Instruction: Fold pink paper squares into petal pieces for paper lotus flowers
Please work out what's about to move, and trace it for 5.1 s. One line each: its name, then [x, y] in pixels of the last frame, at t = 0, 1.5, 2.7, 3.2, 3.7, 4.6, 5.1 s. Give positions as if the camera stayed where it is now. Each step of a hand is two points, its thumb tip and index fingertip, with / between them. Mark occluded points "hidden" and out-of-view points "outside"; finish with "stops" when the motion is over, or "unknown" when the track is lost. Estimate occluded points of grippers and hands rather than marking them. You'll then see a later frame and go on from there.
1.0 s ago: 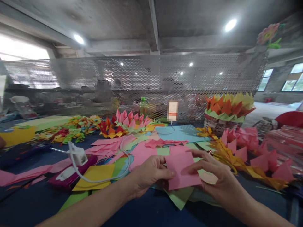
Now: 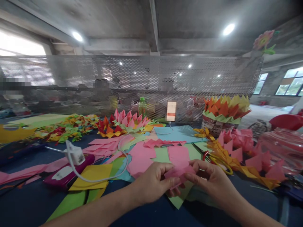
pink paper square: [180, 174] [181, 174] [180, 177] [180, 176] [179, 179] [176, 177] [173, 173]
left hand: [187, 178]/[182, 185] [184, 184]/[179, 189] [190, 185]/[182, 198] [185, 186]/[180, 194] [185, 189]/[180, 195] [182, 190]/[175, 193] [178, 185]/[170, 188]
right hand: [184, 173]/[196, 181] [184, 172]/[188, 181] [184, 175]/[188, 185] [180, 183]/[180, 186] [181, 188]/[178, 194] [184, 186]/[183, 192] [189, 179]/[190, 184]

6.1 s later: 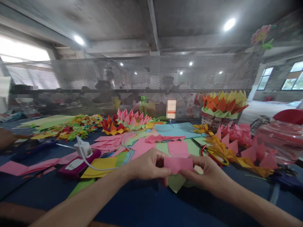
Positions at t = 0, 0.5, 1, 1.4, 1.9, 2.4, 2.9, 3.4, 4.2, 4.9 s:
pink paper square: [178, 165] [178, 162] [183, 155] [178, 160] [175, 167] [175, 172] [175, 173] [176, 174] [175, 174] [171, 163]
left hand: [175, 175]/[173, 177] [171, 172]/[171, 174] [170, 159]/[169, 159] [176, 169]/[175, 169] [174, 155]/[179, 164] [177, 168]/[176, 170] [176, 167]/[172, 171] [177, 176]/[176, 173] [178, 178]/[179, 170] [174, 166]/[171, 166]
right hand: [180, 171]/[181, 176] [181, 168]/[182, 172] [185, 160]/[183, 165] [182, 166]/[185, 173] [185, 164]/[186, 170] [188, 164]/[184, 171] [185, 164]/[184, 170] [186, 165]/[184, 170] [185, 164]/[180, 160] [185, 171]/[176, 163]

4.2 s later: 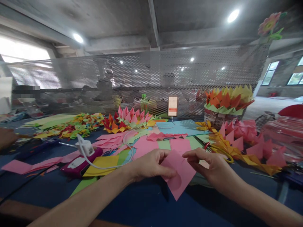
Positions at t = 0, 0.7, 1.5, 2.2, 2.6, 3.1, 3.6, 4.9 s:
pink paper square: [178, 173] [174, 161] [178, 162] [179, 161] [177, 160] [182, 161] [183, 162] [182, 152]
left hand: [181, 176]/[182, 168] [177, 165]/[174, 164] [182, 180]/[185, 169] [187, 175]/[181, 171] [187, 174]/[181, 171] [182, 176]/[184, 171] [181, 178]/[183, 172] [181, 163]/[181, 157]
right hand: [188, 162]/[183, 158] [188, 169]/[179, 162] [184, 169]/[189, 173] [183, 166]/[191, 175] [184, 166]/[188, 165] [181, 170]/[185, 143] [182, 173]/[184, 149] [186, 159]/[188, 145]

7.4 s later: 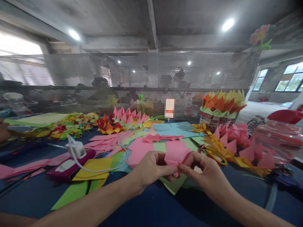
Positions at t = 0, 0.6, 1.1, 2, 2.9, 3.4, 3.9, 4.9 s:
pink paper square: [177, 159] [179, 161] [181, 164] [183, 161] [179, 155] [186, 166] [186, 168] [186, 169]
left hand: [183, 170]/[182, 168] [181, 173]/[182, 167] [181, 181]/[182, 176] [185, 176]/[181, 180] [178, 167]/[171, 169] [180, 171]/[171, 172] [182, 171]/[171, 175] [180, 186]/[180, 181]
right hand: [179, 164]/[185, 172] [178, 164]/[184, 148] [178, 169]/[181, 148] [179, 165]/[183, 148] [180, 164]/[183, 152] [178, 168]/[180, 150] stops

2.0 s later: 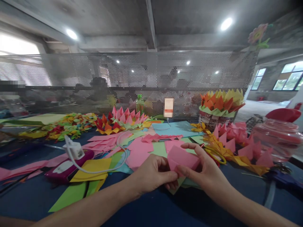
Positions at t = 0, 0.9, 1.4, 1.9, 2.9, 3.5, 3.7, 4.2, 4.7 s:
pink paper square: [182, 160] [178, 155] [185, 166] [185, 167] [185, 169] [181, 184] [181, 185] [184, 170] [179, 162]
left hand: [184, 176]/[180, 180] [177, 166]/[170, 169] [179, 170]/[170, 172] [181, 171]/[170, 175] [179, 186]/[179, 181] [179, 170]/[174, 176] [177, 169]/[174, 176] [183, 173]/[170, 172] [179, 161]/[174, 166]
right hand: [178, 165]/[182, 147] [179, 163]/[182, 151] [177, 168]/[179, 149] [179, 165]/[180, 150] [179, 164]/[180, 149] [176, 184]/[173, 155] [176, 188]/[172, 157] [177, 166]/[179, 149] [176, 167]/[176, 151]

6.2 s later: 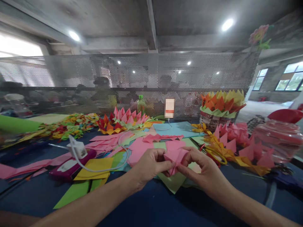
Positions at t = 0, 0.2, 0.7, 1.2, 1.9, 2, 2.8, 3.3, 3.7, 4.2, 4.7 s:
pink paper square: [176, 159] [176, 160] [176, 161] [175, 162] [176, 163] [176, 163] [176, 164] [177, 163] [178, 162] [177, 164] [177, 166]
left hand: [181, 164]/[173, 166] [182, 166]/[174, 166] [183, 169]/[177, 167] [181, 168]/[177, 170] [183, 169]/[179, 170] [182, 169]/[179, 170] [182, 178]/[180, 173] [179, 176]/[180, 172] [179, 177]/[180, 173] stops
right hand: [178, 164]/[185, 170] [179, 163]/[187, 170] [179, 163]/[189, 171] [178, 166]/[187, 173] [179, 164]/[188, 173] [179, 164]/[189, 173] [178, 165]/[187, 173] [179, 167]/[180, 167] [179, 168]/[182, 171] [178, 167]/[181, 170] [179, 165]/[183, 172]

